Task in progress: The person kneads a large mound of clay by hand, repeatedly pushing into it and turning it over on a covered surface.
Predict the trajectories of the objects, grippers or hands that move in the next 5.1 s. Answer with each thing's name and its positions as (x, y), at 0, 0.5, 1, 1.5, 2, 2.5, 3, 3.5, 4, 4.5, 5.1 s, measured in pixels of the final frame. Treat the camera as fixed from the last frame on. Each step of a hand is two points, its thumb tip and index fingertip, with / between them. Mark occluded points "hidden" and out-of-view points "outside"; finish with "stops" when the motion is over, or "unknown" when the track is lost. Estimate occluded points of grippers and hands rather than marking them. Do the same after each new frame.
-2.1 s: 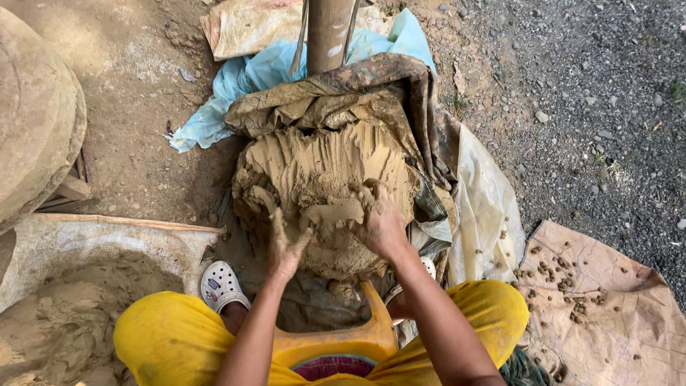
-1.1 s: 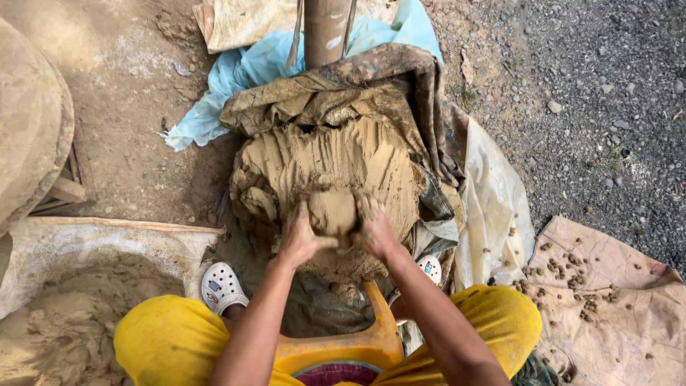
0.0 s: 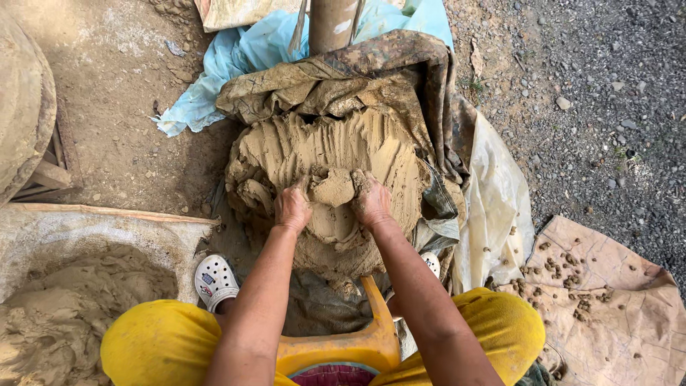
lump of wet brown clay: (332, 190) (336, 193) (329, 199) (338, 252) (334, 199) (332, 210) (328, 232) (330, 187) (327, 246) (326, 200) (326, 240)
left hand: (305, 197)/(305, 188) (301, 210)/(303, 184) (310, 214)/(301, 190) (337, 274)/(308, 225) (307, 212)/(306, 185) (329, 227)/(304, 188) (313, 237)/(306, 206) (303, 204)/(302, 190) (301, 258)/(311, 221) (304, 189)/(302, 187) (316, 253)/(300, 207)
right hand: (358, 193)/(360, 171) (344, 238)/(351, 218) (345, 183)/(360, 167) (347, 258)/(347, 226) (361, 208)/(359, 180) (337, 226)/(361, 194) (349, 241)/(345, 210) (355, 197)/(352, 176) (341, 265)/(338, 226) (345, 209)/(340, 175) (335, 256)/(348, 234)

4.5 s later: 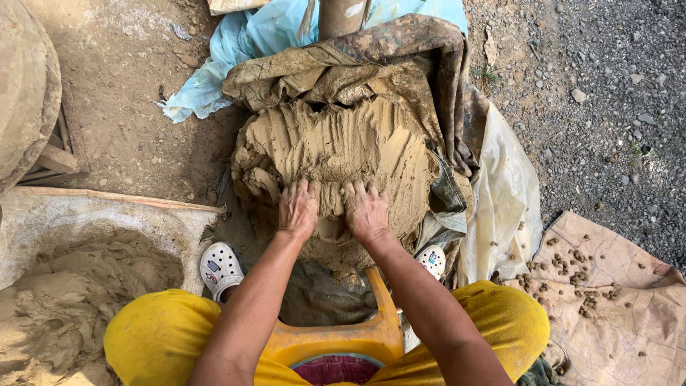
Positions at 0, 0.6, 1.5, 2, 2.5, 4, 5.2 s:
lump of wet brown clay: (332, 200) (332, 244) (332, 203) (335, 205) (344, 270) (326, 206) (332, 204)
left hand: (310, 189)/(308, 187) (322, 256)/(306, 208) (297, 201)/(311, 178) (302, 210)/(307, 179) (324, 282)/(306, 265) (318, 227)/(294, 186) (314, 222)/(306, 188)
right hand: (352, 211)/(348, 176) (341, 261)/(356, 240) (347, 217)/(349, 176) (378, 215)/(396, 192) (367, 275)/(383, 254) (346, 230)/(351, 183) (359, 214)/(356, 180)

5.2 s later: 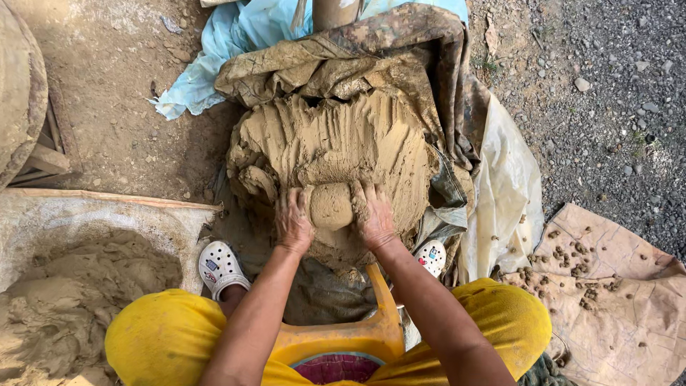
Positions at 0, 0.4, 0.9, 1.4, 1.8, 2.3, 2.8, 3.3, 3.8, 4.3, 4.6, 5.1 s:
lump of wet brown clay: (331, 206) (333, 189) (333, 188) (333, 190) (331, 191) (333, 190) (339, 185) (332, 184) (329, 184) (329, 193) (329, 219) (326, 226)
left hand: (313, 223)/(304, 189) (310, 199)/(297, 188) (303, 197)/(296, 177) (311, 196)/(307, 186) (315, 193)/(305, 187) (320, 193)/(304, 178) (317, 193)/(303, 172) (310, 194)/(301, 182) (305, 196)/(297, 182) (313, 200)/(300, 187) (326, 242)/(296, 199) (311, 235)/(301, 206)
right hand: (358, 215)/(355, 182) (358, 208)/(363, 192) (346, 235)/(341, 223) (341, 230)/(338, 217) (345, 224)/(342, 210) (470, 223)/(470, 215) (526, 257)/(529, 246) (299, 253)/(314, 227) (317, 232)/(337, 204) (346, 170)/(361, 150) (335, 235)/(346, 192) (352, 246)/(349, 203)

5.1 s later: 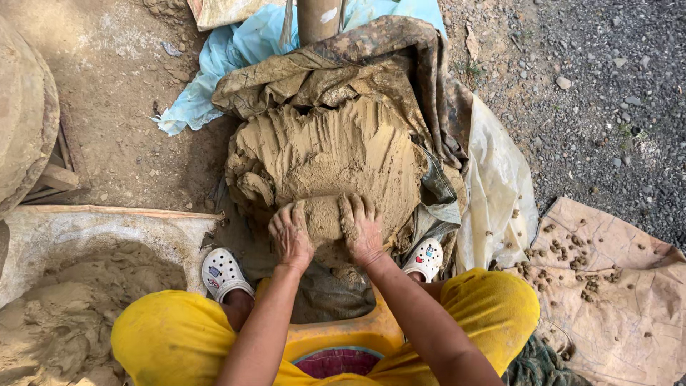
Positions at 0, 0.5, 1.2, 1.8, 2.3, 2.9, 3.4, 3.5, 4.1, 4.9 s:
lump of wet brown clay: (324, 219) (328, 180) (322, 220) (320, 173) (325, 233) (323, 183) (324, 217) (323, 224) (317, 171) (326, 223)
left hand: (310, 229)/(298, 200) (305, 193)/(294, 165) (314, 239)/(298, 201) (301, 192)/(289, 165) (325, 259)/(292, 216) (298, 191)/(293, 173) (324, 234)/(289, 202) (322, 245)/(292, 210) (290, 180)/(293, 184) (321, 238)/(302, 198)
right hand: (350, 237)/(345, 195) (361, 183)/(364, 160) (344, 235)/(344, 198) (354, 184)/(356, 154) (340, 254)/(345, 218) (349, 190)/(348, 176) (326, 244)/(348, 201) (329, 251)/(345, 204) (348, 179)/(348, 162) (341, 247)/(352, 197)

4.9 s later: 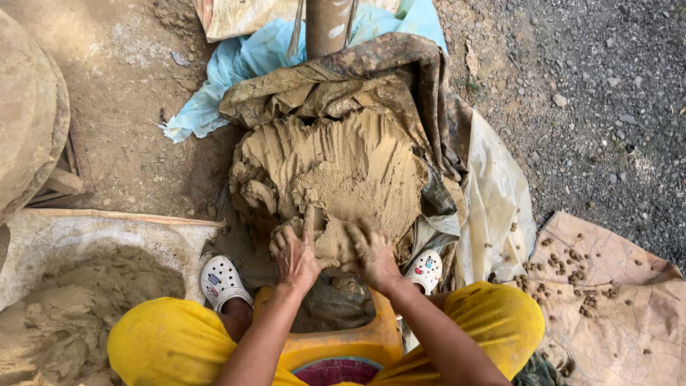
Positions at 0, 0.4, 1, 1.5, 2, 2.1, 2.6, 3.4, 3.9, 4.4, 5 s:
lump of wet brown clay: (328, 240) (327, 202) (322, 253) (329, 271) (325, 232) (329, 223) (330, 227) (331, 244) (329, 189) (327, 249) (330, 201)
left hand: (323, 255)/(305, 214) (304, 197)/(300, 201) (309, 273)/(290, 250) (293, 287)/(295, 263) (271, 261)/(263, 248) (299, 225)/(257, 205) (329, 248)/(313, 200) (340, 273)/(308, 216) (305, 196)/(303, 173) (334, 259)/(297, 208) (300, 202)/(305, 185)
right hand: (343, 265)/(356, 215) (364, 214)/(361, 208) (346, 265)/(347, 245) (349, 265)/(342, 251) (343, 217)/(341, 183) (357, 183)/(373, 149) (343, 247)/(357, 196) (341, 272)/(352, 229) (361, 202)/(357, 173) (340, 280)/(352, 246) (357, 216)/(359, 189)

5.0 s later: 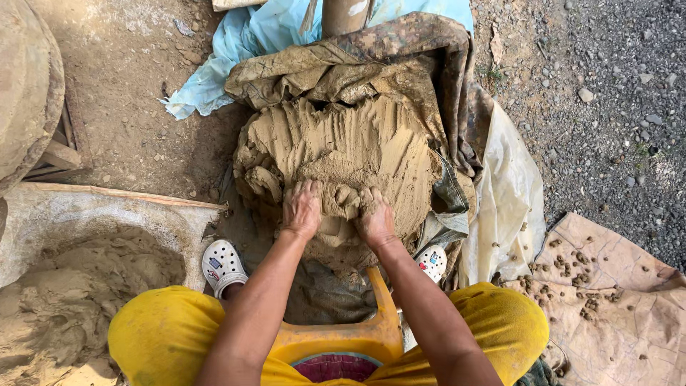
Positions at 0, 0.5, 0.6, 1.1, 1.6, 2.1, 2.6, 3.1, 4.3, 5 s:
lump of wet brown clay: (338, 200) (340, 243) (336, 244) (336, 196) (338, 244) (333, 209) (333, 231) (335, 217) hidden (32, 385)
left hand: (306, 199)/(312, 181) (328, 246)/(312, 206) (324, 256)/(316, 210) (314, 191)/(314, 177) (325, 249)/(309, 205) (308, 207)/(319, 181) (332, 242)/(307, 200) (327, 196)/(313, 199) outside outside
right hand: (364, 216)/(368, 188) (340, 277)/(356, 234) (358, 268)/(351, 222) (360, 203)/(356, 176) (340, 264)/(351, 230) (346, 223)/(342, 191) (347, 252)/(350, 218) (353, 219)/(342, 197) outside outside/(69, 354)

